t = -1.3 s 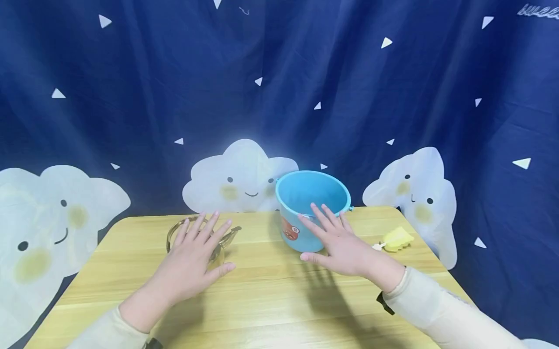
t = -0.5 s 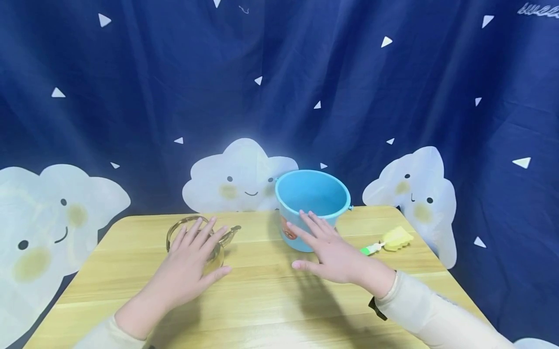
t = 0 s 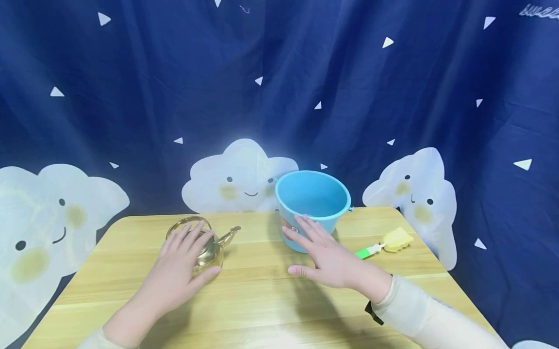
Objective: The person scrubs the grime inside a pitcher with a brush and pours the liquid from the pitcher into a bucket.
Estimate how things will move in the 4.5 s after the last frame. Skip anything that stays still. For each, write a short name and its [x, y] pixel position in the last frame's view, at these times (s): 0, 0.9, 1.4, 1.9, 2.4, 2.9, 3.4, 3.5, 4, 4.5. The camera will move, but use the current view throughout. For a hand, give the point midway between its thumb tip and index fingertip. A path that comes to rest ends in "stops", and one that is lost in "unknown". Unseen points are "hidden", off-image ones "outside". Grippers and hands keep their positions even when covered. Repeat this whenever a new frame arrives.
left hand: [215, 249] [204, 247] [198, 246] [190, 242] [186, 241] [180, 239] [177, 240] [177, 240] [174, 240] [172, 240]

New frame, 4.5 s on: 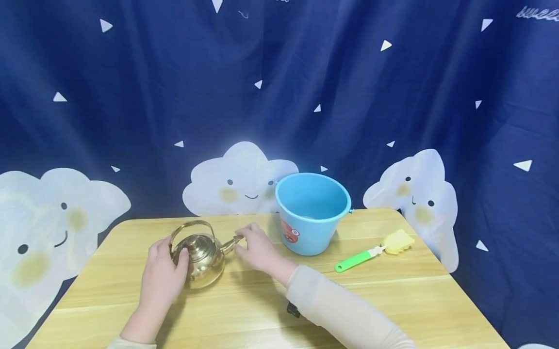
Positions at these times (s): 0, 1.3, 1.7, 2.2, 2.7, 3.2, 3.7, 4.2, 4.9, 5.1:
right hand: [232, 240] [218, 241] [212, 241] [203, 242] [192, 244] stops

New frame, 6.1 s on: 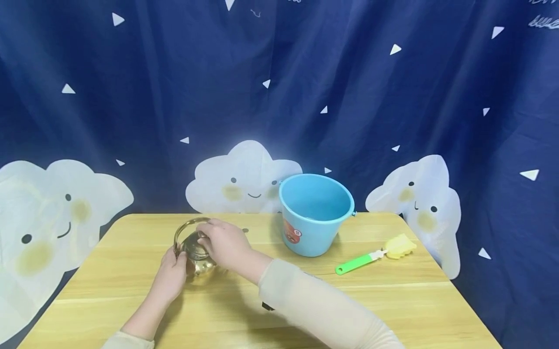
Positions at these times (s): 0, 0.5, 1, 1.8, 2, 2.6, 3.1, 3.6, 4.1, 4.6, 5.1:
round gold metal teapot lid: [199, 243] [205, 243] [213, 243] [234, 241] [241, 242] [263, 239] [273, 240] [290, 238] [309, 242] [322, 247] [328, 252]
right hand: [194, 237] [200, 237] [206, 237] [229, 235] [235, 235] [257, 234] [268, 234] [286, 233] [305, 239] [319, 245] [325, 250]

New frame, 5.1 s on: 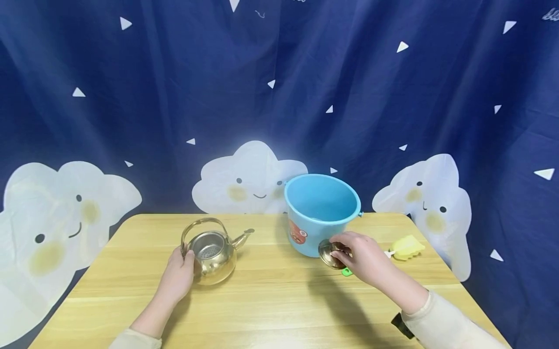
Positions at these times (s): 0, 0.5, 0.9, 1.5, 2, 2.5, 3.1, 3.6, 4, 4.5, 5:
round gold metal teapot lid: [334, 253] [339, 261] [342, 266] [346, 272] [346, 280] [342, 287] [341, 291] stops
right hand: [331, 251] [336, 259] [338, 263] [343, 272] [343, 281] [341, 289] [338, 291] [340, 293] [340, 293] [338, 289] [338, 284]

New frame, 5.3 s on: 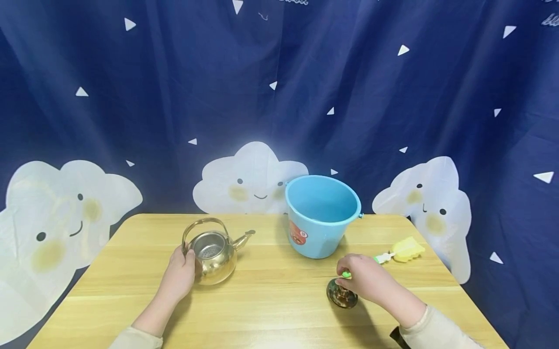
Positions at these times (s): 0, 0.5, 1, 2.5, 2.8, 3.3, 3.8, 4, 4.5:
right hand: [337, 283] [328, 279] [317, 277] [285, 269] [276, 268] [263, 264] [254, 262] [251, 262] [238, 261]

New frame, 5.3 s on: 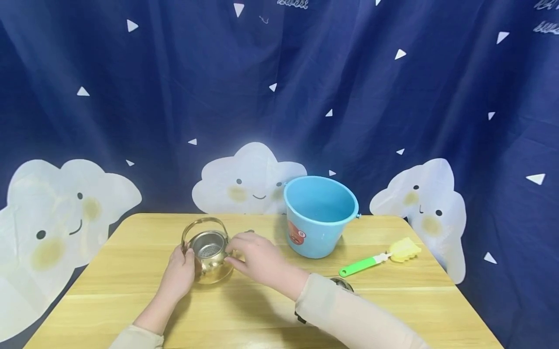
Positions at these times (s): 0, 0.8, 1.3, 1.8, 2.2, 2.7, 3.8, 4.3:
right hand: [223, 258] [207, 260] [201, 262] [199, 264] [198, 263] [198, 261] [195, 260] [196, 257]

